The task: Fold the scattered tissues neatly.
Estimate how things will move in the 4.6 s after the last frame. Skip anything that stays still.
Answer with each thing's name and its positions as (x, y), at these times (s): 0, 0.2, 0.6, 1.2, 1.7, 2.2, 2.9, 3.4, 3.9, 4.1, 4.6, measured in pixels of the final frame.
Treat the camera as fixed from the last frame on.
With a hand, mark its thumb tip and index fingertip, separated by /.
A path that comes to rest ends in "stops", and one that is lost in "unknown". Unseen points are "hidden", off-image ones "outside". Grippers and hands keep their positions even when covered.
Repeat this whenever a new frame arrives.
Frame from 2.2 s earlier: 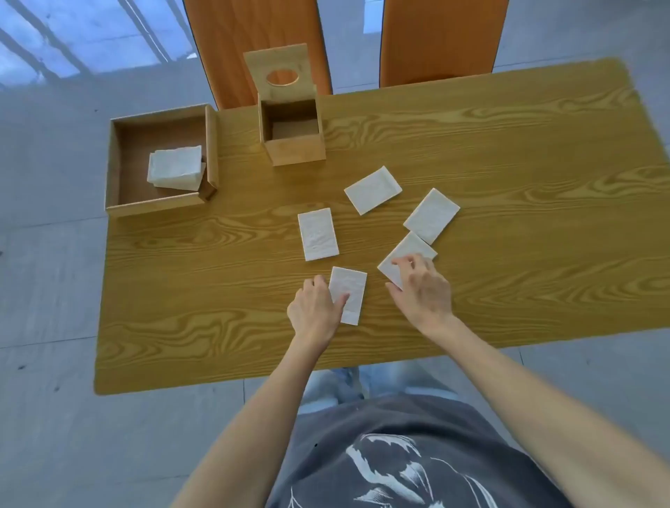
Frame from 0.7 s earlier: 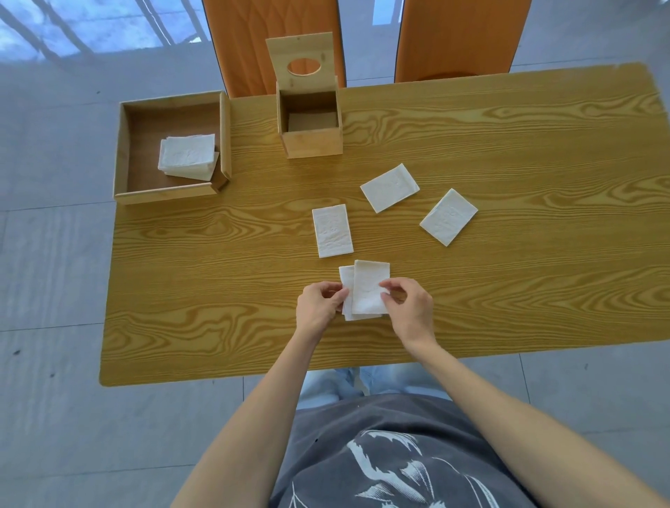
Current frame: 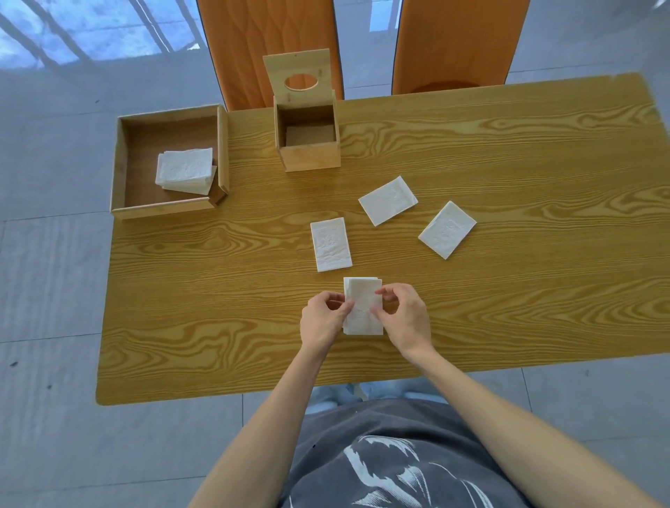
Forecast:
white folded tissue: (447, 229) (447, 229) (447, 228) (436, 235) (367, 291) (359, 305) (305, 305) (302, 298) hidden hidden hidden
white folded tissue: (331, 244) (331, 244) (331, 244) (331, 244) (331, 244) (331, 244) (328, 244) (339, 238) (303, 279) (301, 289) (314, 278)
left hand: (354, 297)/(348, 300) (353, 292)/(347, 294) (355, 290)/(348, 290) (352, 291)/(347, 289) (346, 296)/(343, 295) (348, 307)/(340, 301) (292, 307)/(285, 304) (291, 300)/(285, 296) (288, 294)/(285, 294) (287, 295)/(285, 294) (305, 278)/(296, 275)
right hand: (373, 308)/(377, 293) (412, 260)/(421, 254) (449, 232)/(469, 243) (442, 243)/(450, 241) (376, 299)/(384, 291) (363, 304)/(376, 294) (331, 247)/(349, 248) (347, 249)/(351, 250) (313, 293)/(320, 284) (310, 302)/(318, 292) (326, 272)/(337, 268)

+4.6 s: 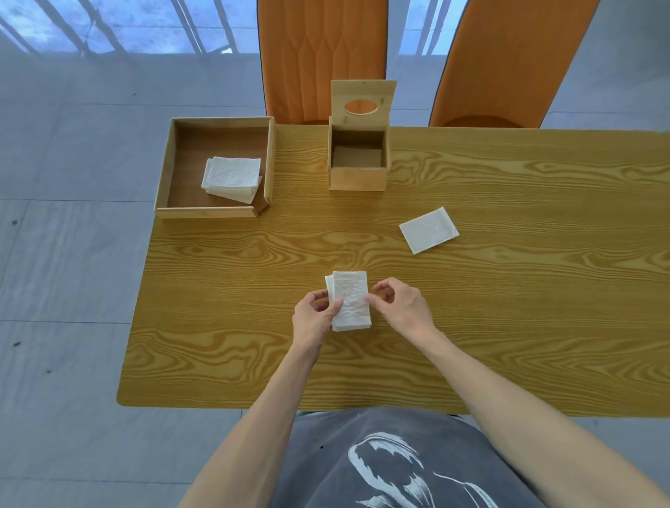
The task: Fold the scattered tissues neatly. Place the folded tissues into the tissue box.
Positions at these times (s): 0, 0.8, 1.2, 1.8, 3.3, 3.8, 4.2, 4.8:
white folded tissue: (351, 300) (366, 280) (367, 282) hidden hidden hidden hidden hidden
white folded tissue: (429, 230) (427, 233) (432, 249) (375, 285) (391, 283) (378, 208) (363, 136) (360, 148)
left hand: (343, 299)/(331, 294) (354, 277)/(344, 276) (354, 279)/(345, 278) (351, 284)/(348, 285) (376, 291)/(378, 274) (360, 206)/(359, 197) (345, 131)/(342, 126) (340, 127)/(333, 133)
right hand: (365, 295)/(375, 292) (419, 232)/(422, 213) (434, 233)/(434, 227) (379, 274)/(384, 271) (403, 290)/(402, 278) (402, 210)/(403, 198) (384, 136)/(385, 127) (380, 128)/(385, 139)

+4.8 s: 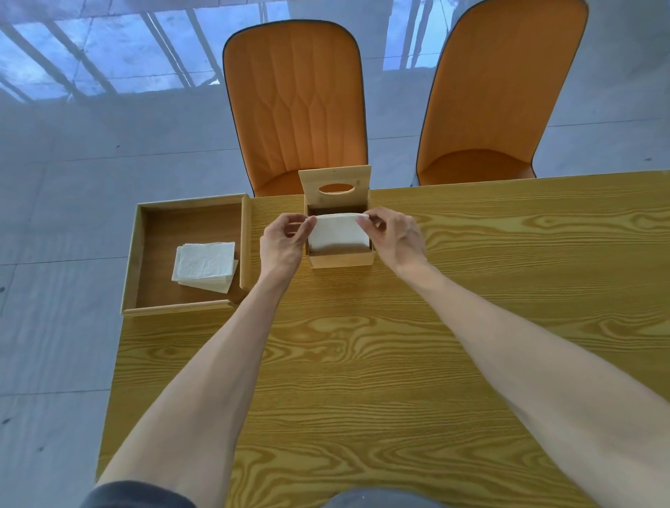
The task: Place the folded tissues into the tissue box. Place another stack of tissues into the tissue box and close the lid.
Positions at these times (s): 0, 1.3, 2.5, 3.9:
stack of white tissues: (204, 265) (204, 265) (202, 269) (306, 233)
left hand: (313, 215)/(307, 217) (165, 250)/(153, 251) (201, 269)/(193, 266) (280, 222)/(285, 219)
right hand: (357, 214)/(365, 218) (233, 242)/(239, 232) (214, 285)/(213, 259) (324, 221)/(336, 212)

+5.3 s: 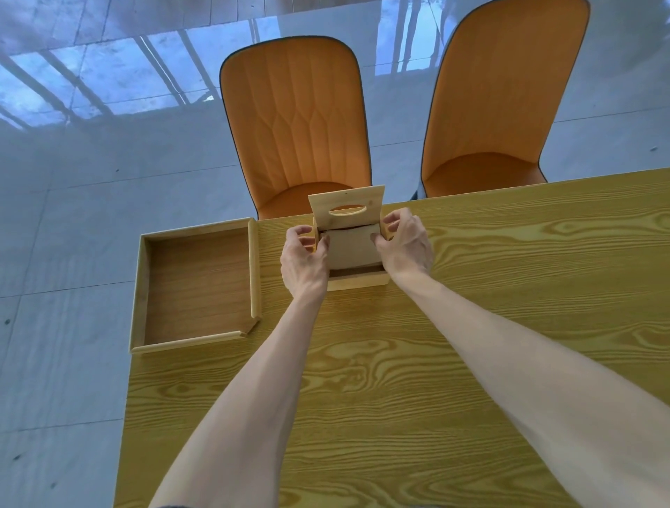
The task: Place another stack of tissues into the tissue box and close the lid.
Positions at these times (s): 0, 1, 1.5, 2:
wooden tissue box lid with oval hole: (347, 207) (350, 221) (352, 245) (352, 251)
left hand: (324, 234)/(309, 228) (321, 227)/(313, 234) (328, 278)/(317, 265) (328, 279)/(317, 275)
right hand: (375, 233)/(388, 220) (385, 215)/(389, 221) (383, 263)/(395, 255) (385, 269)/(395, 260)

